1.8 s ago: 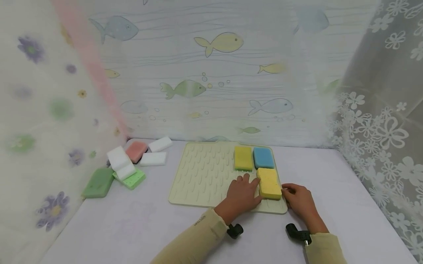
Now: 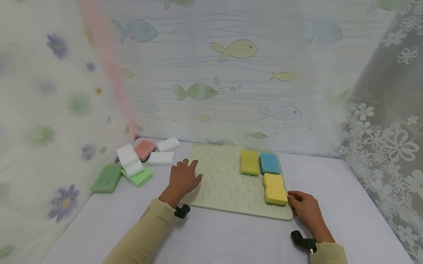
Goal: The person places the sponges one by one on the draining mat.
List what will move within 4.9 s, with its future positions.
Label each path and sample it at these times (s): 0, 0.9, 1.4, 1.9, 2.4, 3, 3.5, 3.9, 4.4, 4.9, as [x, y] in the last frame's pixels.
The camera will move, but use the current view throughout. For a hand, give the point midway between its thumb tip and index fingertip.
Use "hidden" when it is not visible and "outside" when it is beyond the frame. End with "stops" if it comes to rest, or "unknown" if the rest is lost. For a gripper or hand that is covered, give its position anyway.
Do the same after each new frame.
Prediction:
white rectangular sponge: [128, 155] [128, 155] [128, 155] [128, 155] [126, 153] [127, 153] [127, 150] [128, 149] [137, 146] [150, 148]
left hand: [197, 168] [165, 155] [150, 152] [138, 154] [136, 155] [136, 155] [136, 152] [138, 151] [146, 150] [158, 153]

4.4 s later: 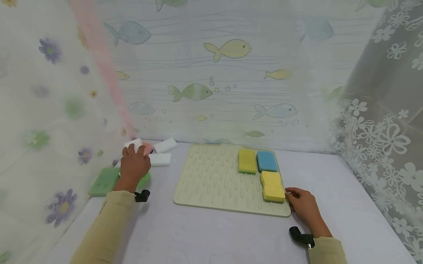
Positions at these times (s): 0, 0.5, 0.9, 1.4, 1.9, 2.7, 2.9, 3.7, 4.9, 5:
white rectangular sponge: [134, 148] [147, 150] [156, 151] [167, 154] [180, 158] [201, 164] [207, 166] [228, 173] [245, 181] [246, 182]
left hand: [143, 152] [156, 155] [164, 157] [175, 161] [187, 165] [209, 172] [214, 174] [235, 181] [252, 190] [253, 190]

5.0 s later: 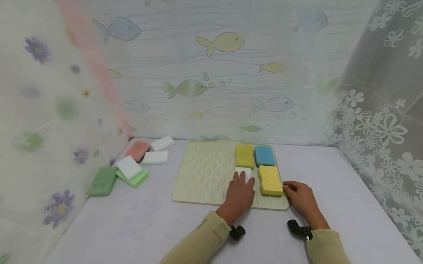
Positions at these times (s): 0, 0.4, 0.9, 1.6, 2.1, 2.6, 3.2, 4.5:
left hand: [251, 185] [253, 186] [255, 186] [252, 186] [238, 183] [218, 178] [196, 174] [145, 164]

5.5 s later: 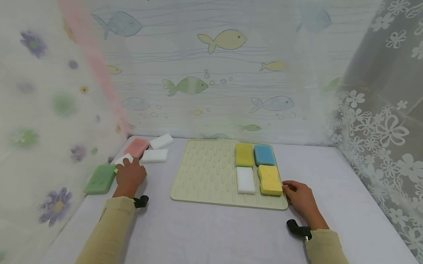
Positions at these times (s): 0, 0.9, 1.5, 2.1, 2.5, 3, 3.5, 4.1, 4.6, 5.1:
white rectangular sponge: [126, 163] [137, 158] [152, 155] [163, 151] [172, 150] [182, 149] [195, 148] [207, 148] [216, 150] [222, 151]
left hand: [137, 164] [146, 161] [158, 161] [172, 158] [180, 156] [191, 155] [202, 155] [214, 155] [223, 157] [228, 157]

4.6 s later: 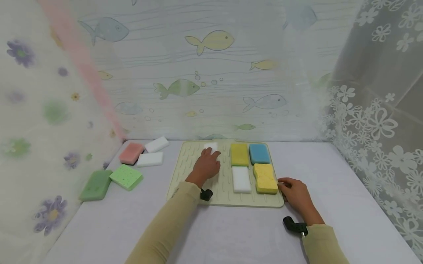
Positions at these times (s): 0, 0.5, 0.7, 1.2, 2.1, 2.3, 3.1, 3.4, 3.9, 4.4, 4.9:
white rectangular sponge: [210, 150] [216, 152] [219, 152] [221, 153] stops
left hand: [217, 157] [223, 158] [225, 158] [228, 159] [227, 158] [227, 158] [222, 159] [215, 159] [201, 159] [185, 161] [168, 162]

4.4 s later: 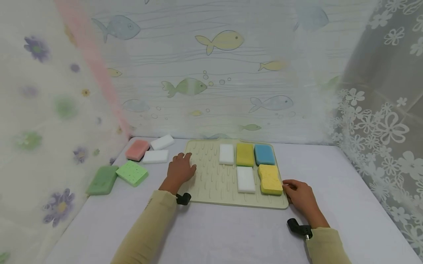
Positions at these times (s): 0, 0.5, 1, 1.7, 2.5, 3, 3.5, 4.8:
light green sponge: [132, 173] [132, 173] [132, 173] [132, 173] [131, 172] [133, 172] [135, 171] [155, 168]
left hand: [191, 159] [174, 159] [158, 162] [144, 169] [142, 171] [144, 173] [146, 173] [166, 173]

